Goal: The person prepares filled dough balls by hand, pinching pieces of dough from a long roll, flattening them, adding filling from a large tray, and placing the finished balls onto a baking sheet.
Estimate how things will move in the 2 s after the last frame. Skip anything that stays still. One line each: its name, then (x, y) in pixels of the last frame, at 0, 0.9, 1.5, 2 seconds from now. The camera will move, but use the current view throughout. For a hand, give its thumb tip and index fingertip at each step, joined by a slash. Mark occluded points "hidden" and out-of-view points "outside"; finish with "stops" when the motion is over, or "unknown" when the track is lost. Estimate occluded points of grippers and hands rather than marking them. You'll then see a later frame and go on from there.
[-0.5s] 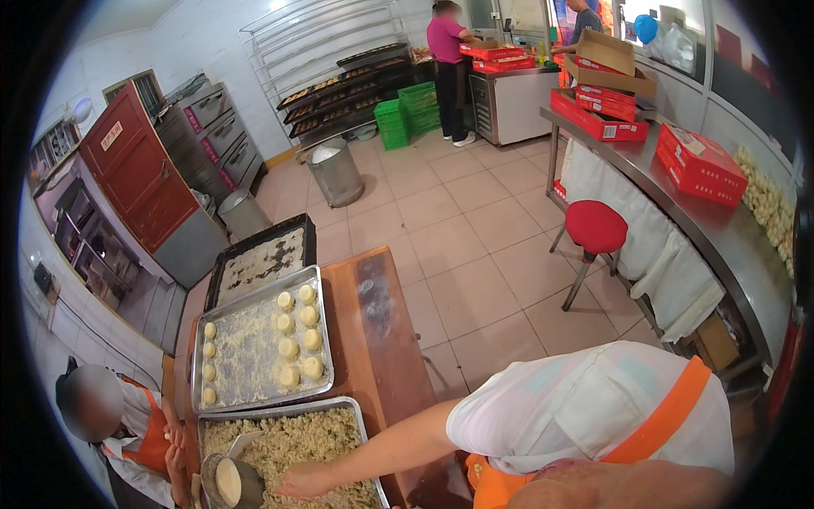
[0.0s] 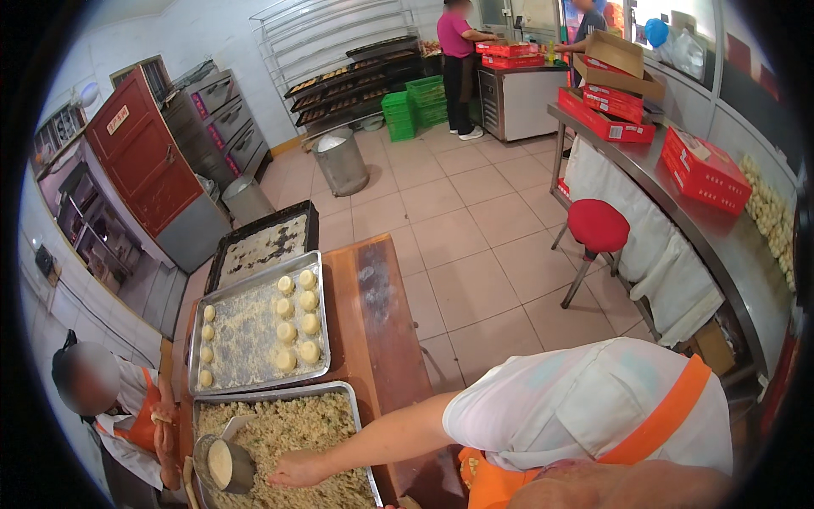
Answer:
left hand: (386, 432)/(380, 425) (379, 445)/(373, 438) (371, 483)/(366, 474) outside/(323, 507)
right hand: (272, 483)/(294, 482) (253, 452)/(275, 472) (257, 472)/(252, 474) (261, 456)/(287, 466)

